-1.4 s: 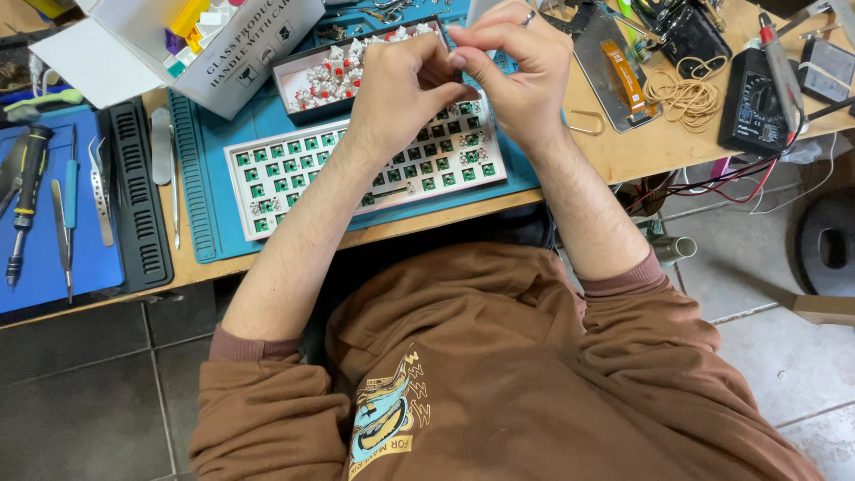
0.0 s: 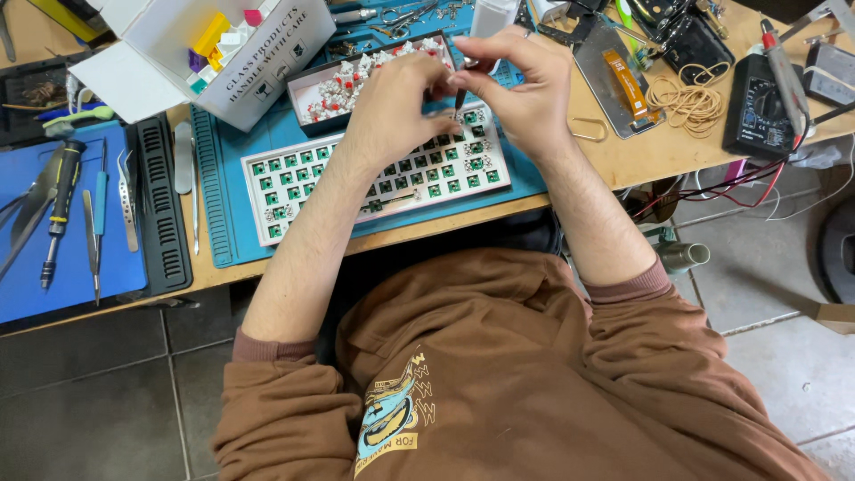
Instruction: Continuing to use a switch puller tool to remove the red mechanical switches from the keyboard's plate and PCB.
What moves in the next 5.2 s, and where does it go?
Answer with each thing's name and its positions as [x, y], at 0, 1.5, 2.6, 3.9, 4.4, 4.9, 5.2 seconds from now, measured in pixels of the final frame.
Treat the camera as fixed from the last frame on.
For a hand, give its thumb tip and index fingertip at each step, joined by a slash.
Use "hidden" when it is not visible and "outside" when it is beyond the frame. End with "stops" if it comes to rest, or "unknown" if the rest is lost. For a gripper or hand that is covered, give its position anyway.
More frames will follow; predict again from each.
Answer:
black precision screwdriver with silver cap: [462, 86] [587, 27] [515, 32] outside outside [522, 0] [537, 48]
white plastic pump bottle: [493, 17] [493, 17] [487, 36] [486, 25] stops
left hand: [467, 131]/[447, 107] [495, 94]/[490, 111] [517, 16]/outside [504, 33]/outside [502, 27]/outside [501, 28]/outside [500, 25]/outside
right hand: [449, 79]/[461, 51] [584, 19]/outside [480, 49]/[505, 38] outside outside outside [527, 31]/outside

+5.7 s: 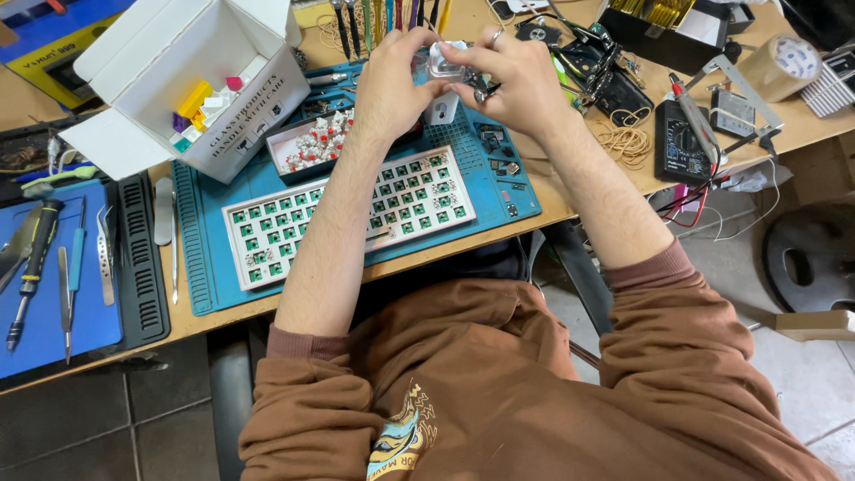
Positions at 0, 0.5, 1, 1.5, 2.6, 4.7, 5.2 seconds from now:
black precision screwdriver with silver cap: [484, 92] [476, 104] [468, 101] [461, 98] [463, 102] hidden [491, 110]
white plastic pump bottle: [444, 86] [443, 90] [444, 86] [448, 95] [447, 96] [483, 8] hidden
clear plastic bottle cap: hidden hidden [409, 22] [445, 60] [448, 71] outside hidden
left hand: [458, 88]/[445, 50] [455, 90]/[444, 55] [432, 30]/outside [457, 65]/[457, 22] [467, 93]/[474, 54] [421, 225]/[420, 210] [424, 265]/[403, 177]
right hand: [455, 93]/[448, 55] [453, 94]/[433, 55] [435, 114]/[450, 87] [439, 116]/[446, 99] [441, 118]/[451, 107] [460, 13]/outside [484, 111]/[486, 95]

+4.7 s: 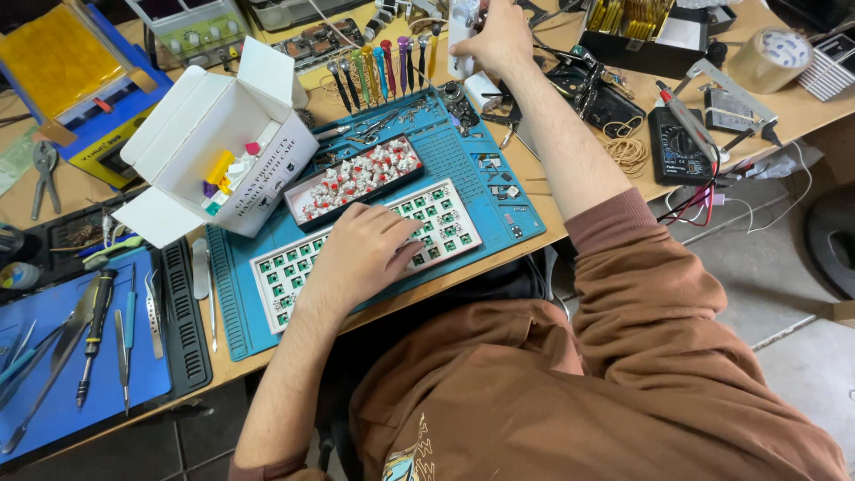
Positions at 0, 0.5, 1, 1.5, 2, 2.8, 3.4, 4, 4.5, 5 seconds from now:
black precision screwdriver with silver cap: hidden [476, 135] [455, 199] [453, 206] [452, 206] [457, 206] [445, 202] [448, 201] [455, 204] [456, 210]
left hand: [423, 249]/[420, 235] [432, 287]/[403, 205] [429, 295]/[398, 207] [436, 264]/[410, 202] [457, 230]/[459, 225] [468, 230]/[470, 225] [469, 224]/[456, 221] [472, 224]/[460, 224] [472, 233]/[476, 213] [451, 250]/[444, 240]
right hand: [442, 50]/[470, 12] [470, 137]/[470, 122] [448, 212]/[456, 187] [444, 222]/[454, 199] [447, 225]/[457, 199] [448, 220]/[462, 203] [441, 222]/[453, 203] [444, 211]/[454, 205] [444, 223]/[458, 205] [452, 218]/[454, 197]

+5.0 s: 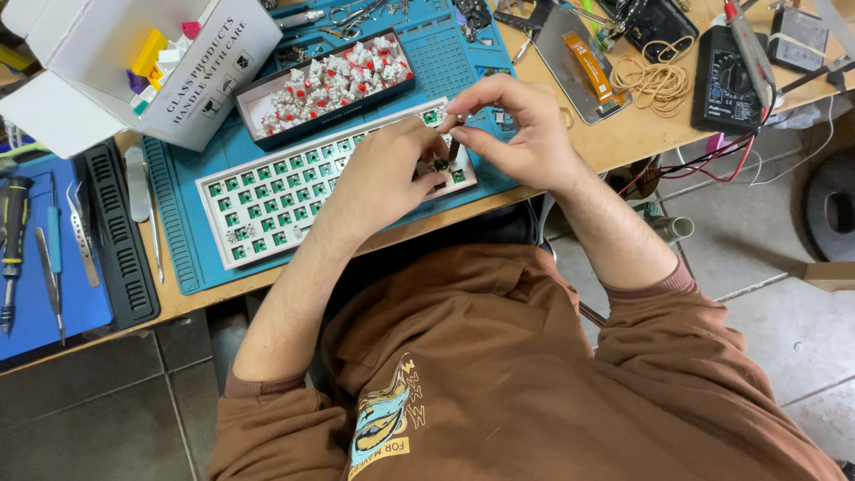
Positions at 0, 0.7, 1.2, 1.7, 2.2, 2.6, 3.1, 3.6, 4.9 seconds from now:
black precision screwdriver with silver cap: [456, 139] [452, 136] [451, 134] [556, 52] [556, 58] [466, 102] [401, 115] [399, 105] [388, 99]
left hand: [443, 186]/[437, 173] [452, 182]/[438, 178] [453, 179]/[434, 178] [460, 106]/[461, 116] [467, 99]/[464, 107] [392, 86]/[394, 89] [347, 133]/[356, 127] [408, 131]/[396, 146] [420, 136]/[422, 116]
right hand: [449, 148]/[454, 122] [439, 146]/[442, 119] [437, 154]/[439, 122] [559, 53]/[595, 17] [555, 60]/[591, 22] [460, 109]/[492, 79] [396, 115]/[413, 94] [379, 128]/[405, 102] [382, 103]/[398, 101]

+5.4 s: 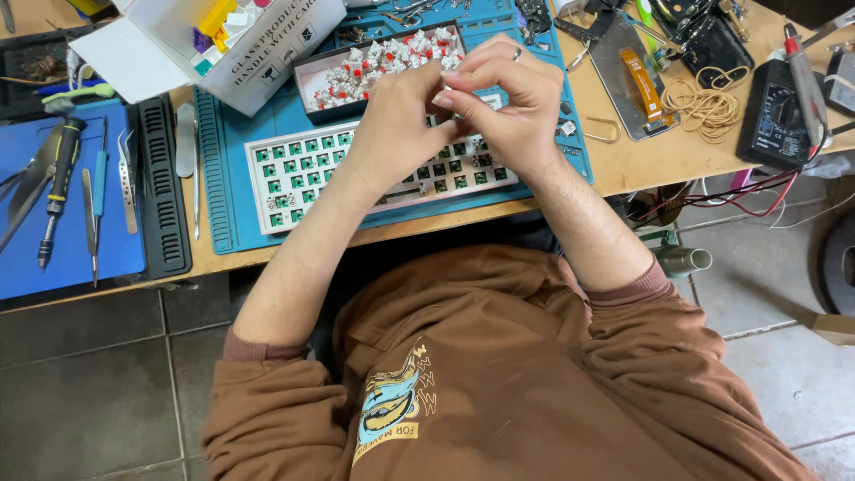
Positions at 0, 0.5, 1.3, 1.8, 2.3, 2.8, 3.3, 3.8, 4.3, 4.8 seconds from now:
black precision screwdriver with silver cap: [442, 91] [442, 101] [448, 98] [648, 16] [663, 23] [562, 65] [353, 78] [331, 95] [334, 89] [326, 91]
left hand: [464, 126]/[449, 118] [442, 150]/[431, 139] [442, 143]/[433, 136] [506, 101]/[488, 109] [539, 96]/[510, 109] [452, 52]/[444, 61] [330, 128]/[331, 121] [333, 125]/[339, 109] [368, 120]/[360, 121] [366, 122]/[359, 112]
right hand: [438, 98]/[453, 94] [442, 102]/[443, 81] [438, 117]/[447, 74] [637, 18]/outside [650, 20]/outside [545, 73]/[596, 31] [352, 104]/[364, 73] [329, 106]/[342, 75] [326, 100]/[347, 88] [320, 97]/[338, 90]

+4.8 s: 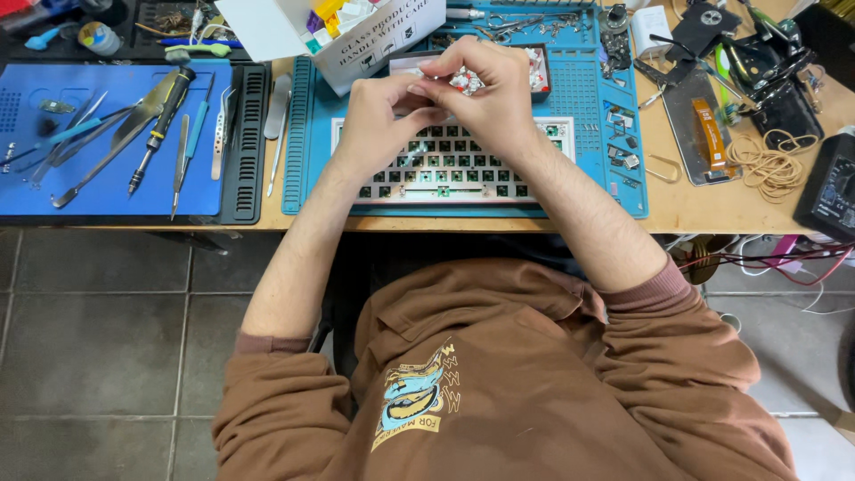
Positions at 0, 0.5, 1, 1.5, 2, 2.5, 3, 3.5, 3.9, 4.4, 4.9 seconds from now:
black precision screwdriver with silver cap: [422, 83] [421, 82] [425, 77] [489, 124] [494, 126] [495, 134] [493, 134] [485, 126] [479, 126] [480, 123] [467, 123]
left hand: [444, 120]/[441, 109] [440, 111]/[434, 116] [442, 113]/[442, 108] [490, 163]/[496, 154] [494, 162]/[501, 148] [478, 164]/[501, 153] [477, 165]/[501, 156] [474, 161]/[492, 158] [490, 160]/[489, 154] [487, 156]/[482, 152] [494, 155]/[475, 146]
right hand: [416, 87]/[433, 84] [419, 84]/[430, 82] [415, 89]/[430, 79] [476, 134]/[493, 119] [482, 137]/[499, 123] [477, 141]/[498, 134] [476, 141]/[498, 135] [465, 136]/[496, 133] [470, 135]/[480, 126] [475, 127]/[485, 129] [466, 131]/[481, 132]

